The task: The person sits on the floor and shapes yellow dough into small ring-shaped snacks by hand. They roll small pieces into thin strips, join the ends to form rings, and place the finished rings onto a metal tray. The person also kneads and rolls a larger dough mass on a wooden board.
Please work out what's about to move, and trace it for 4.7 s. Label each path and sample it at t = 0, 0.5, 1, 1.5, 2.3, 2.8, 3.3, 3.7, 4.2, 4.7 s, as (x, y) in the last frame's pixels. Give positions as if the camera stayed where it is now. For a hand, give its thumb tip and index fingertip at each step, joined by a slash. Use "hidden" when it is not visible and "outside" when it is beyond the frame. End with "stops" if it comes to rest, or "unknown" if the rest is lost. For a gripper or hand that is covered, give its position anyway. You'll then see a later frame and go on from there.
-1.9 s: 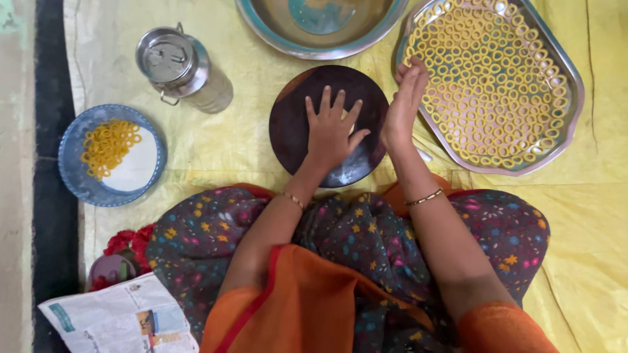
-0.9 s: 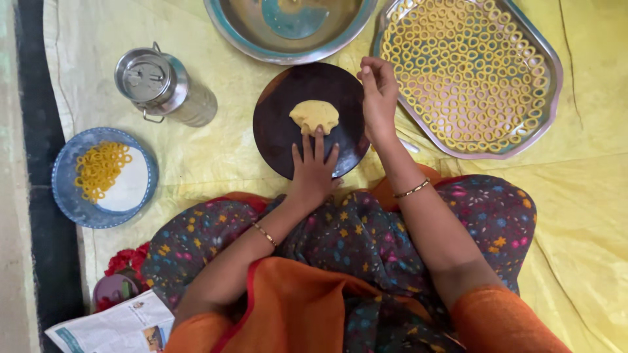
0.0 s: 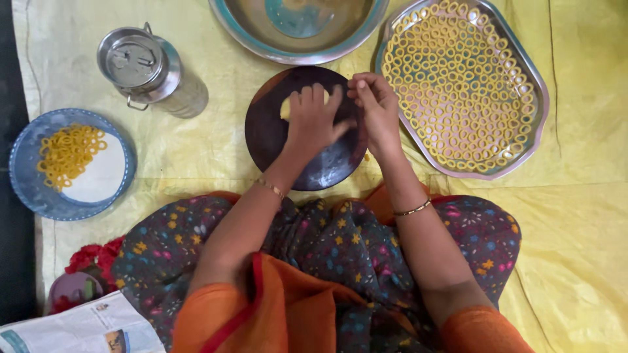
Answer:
yellow dough lump: (305, 106) (309, 110) (307, 114) (288, 134) (295, 120) (311, 135) (306, 134) (307, 134) (302, 141) (297, 139)
large round steel basin: (299, 22) (299, 22) (299, 22) (299, 22) (299, 22) (305, 6) outside stops
left hand: (350, 127)/(334, 100) (345, 126)/(334, 94) (342, 148)/(334, 109) (277, 149)/(276, 141) (262, 140)/(243, 126) (292, 21)/(287, 37) (315, 171)/(305, 166) (328, 227)/(315, 226) (301, 201)/(303, 197) (313, 266)/(306, 246)
right hand: (359, 82)/(354, 78) (362, 82)/(358, 77) (357, 86)/(353, 84) (294, 138)/(299, 117) (282, 130)/(293, 93) (285, 149)/(294, 121) (288, 148)/(296, 122) (288, 149)/(294, 121) (284, 159)/(289, 127) (285, 157)/(287, 124)

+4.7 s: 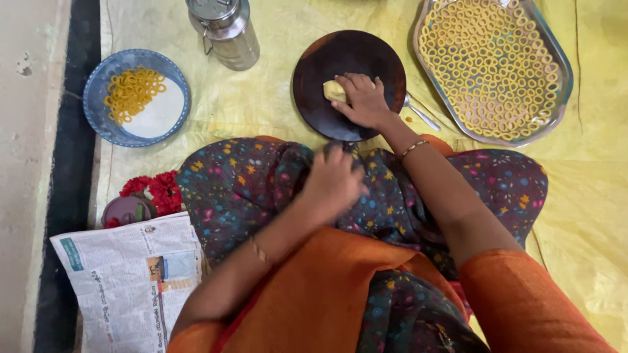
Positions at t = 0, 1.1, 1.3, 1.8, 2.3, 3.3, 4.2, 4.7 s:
yellow dough lump: (346, 91) (341, 84) (341, 81) (344, 57) (333, 81) (337, 67) (339, 98) (362, 91)
left hand: (362, 192)/(355, 176) (333, 137)/(341, 129) (293, 66)/(274, 58) (306, 101)/(296, 98) (303, 99)/(295, 97) (302, 107)/(295, 102) (301, 73)/(288, 61) (379, 78)/(363, 54)
right hand: (334, 106)/(338, 78) (325, 98)/(337, 68) (327, 88)/(337, 63) (332, 23)/outside (323, 82)/(334, 49) (317, 47)/(331, 15) (382, 70)/(395, 56) (364, 78)/(376, 57)

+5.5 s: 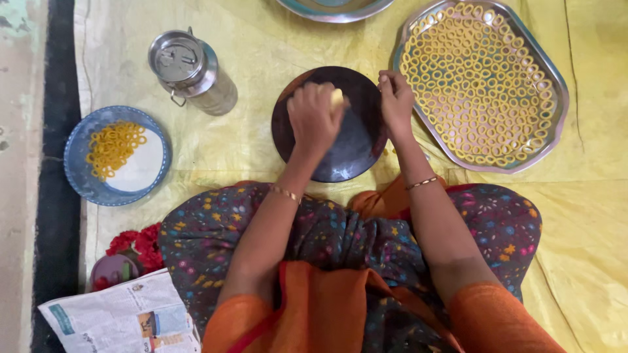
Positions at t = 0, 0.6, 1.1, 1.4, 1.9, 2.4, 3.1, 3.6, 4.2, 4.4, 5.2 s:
yellow dough lump: (326, 100) (311, 114) (306, 82) (319, 155) (345, 91) (319, 111) (341, 96) (324, 114) (318, 117) (329, 80) (321, 93)
left hand: (349, 104)/(330, 93) (291, 136)/(270, 120) (290, 135)/(271, 117) (286, 136)/(272, 117) (286, 137)/(275, 117) (292, 107)/(282, 98) (369, 104)/(351, 94) (345, 166)/(337, 138) (294, 140)/(273, 120) stops
right hand: (385, 78)/(382, 76) (295, 131)/(294, 101) (288, 90)/(298, 70) (312, 173)/(307, 154) (327, 98)/(341, 76) (326, 122)/(329, 111) (372, 78)/(373, 78) (350, 86)/(363, 62) (294, 134)/(316, 98) (310, 49)/(325, 15) (290, 80)/(302, 48)

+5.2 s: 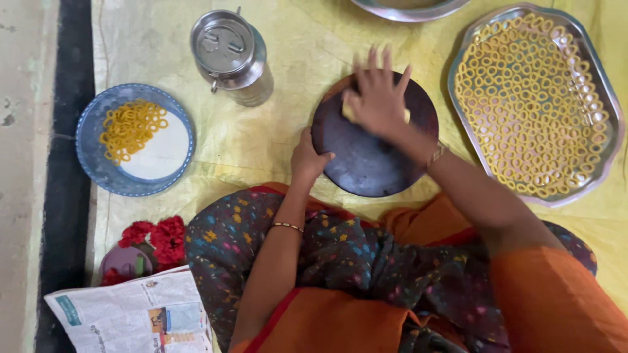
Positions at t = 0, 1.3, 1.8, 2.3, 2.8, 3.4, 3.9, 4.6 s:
yellow dough lump: (375, 112) (380, 135) (380, 142) (395, 141) (398, 139) (374, 134) (355, 127) (364, 173)
left hand: (334, 156)/(312, 129) (337, 156)/(315, 133) (333, 116)/(319, 101) (405, 134)/(394, 108) (416, 152)/(409, 130) (398, 185)/(389, 164) (332, 154)/(306, 128) (316, 143)/(309, 122)
right hand: (344, 94)/(361, 58) (342, 156)/(360, 110) (431, 119)/(445, 96) (394, 129)/(408, 105) (458, 92)/(469, 80) (435, 99)/(439, 86) (338, 141)/(342, 119) (355, 190)/(350, 174)

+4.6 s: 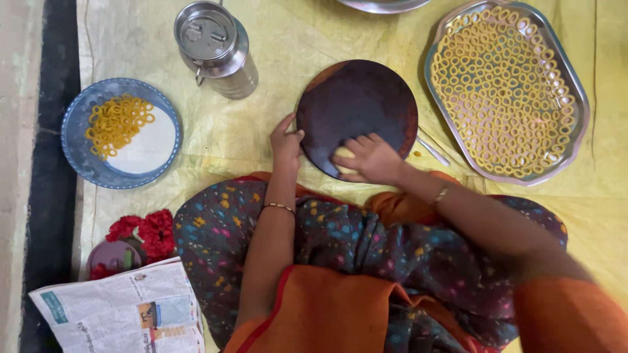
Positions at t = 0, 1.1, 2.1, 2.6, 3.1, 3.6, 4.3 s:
yellow dough lump: (351, 160) (370, 118) (353, 118) (333, 111) (341, 114) (351, 116) (341, 113)
left hand: (304, 134)/(295, 113) (340, 93)/(332, 83) (361, 104)/(357, 98) (328, 95)/(331, 88) (335, 96)/(340, 90) (342, 97)/(350, 92) (324, 93)/(338, 88)
right hand: (344, 176)/(338, 160) (407, 100)/(403, 94) (405, 93)/(405, 79) (411, 93)/(418, 74) (392, 108)/(414, 75) (379, 112)/(386, 105) (370, 121)/(379, 95)

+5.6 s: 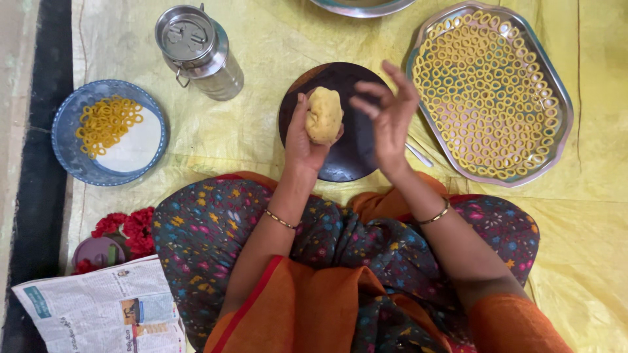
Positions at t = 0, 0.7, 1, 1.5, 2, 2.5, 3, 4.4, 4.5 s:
yellow dough lump: (324, 116) (329, 118) (332, 119) (341, 110) (331, 123) (331, 85) (345, 166) (337, 97) (334, 106)
left hand: (299, 98)/(317, 92) (351, 151)/(352, 117) (352, 138)/(343, 127) (365, 158)/(368, 114) (301, 134)/(290, 118) (297, 138)/(273, 116) (287, 138)/(276, 115) (291, 141)/(282, 116) (291, 141)/(282, 115)
right hand: (381, 116)/(397, 73) (373, 104)/(381, 92) (377, 101)/(382, 94) (389, 91)/(388, 87) (316, 138)/(321, 107) (314, 85)/(323, 73) (340, 184)/(332, 167) (318, 69)/(333, 32) (314, 103)/(324, 66)

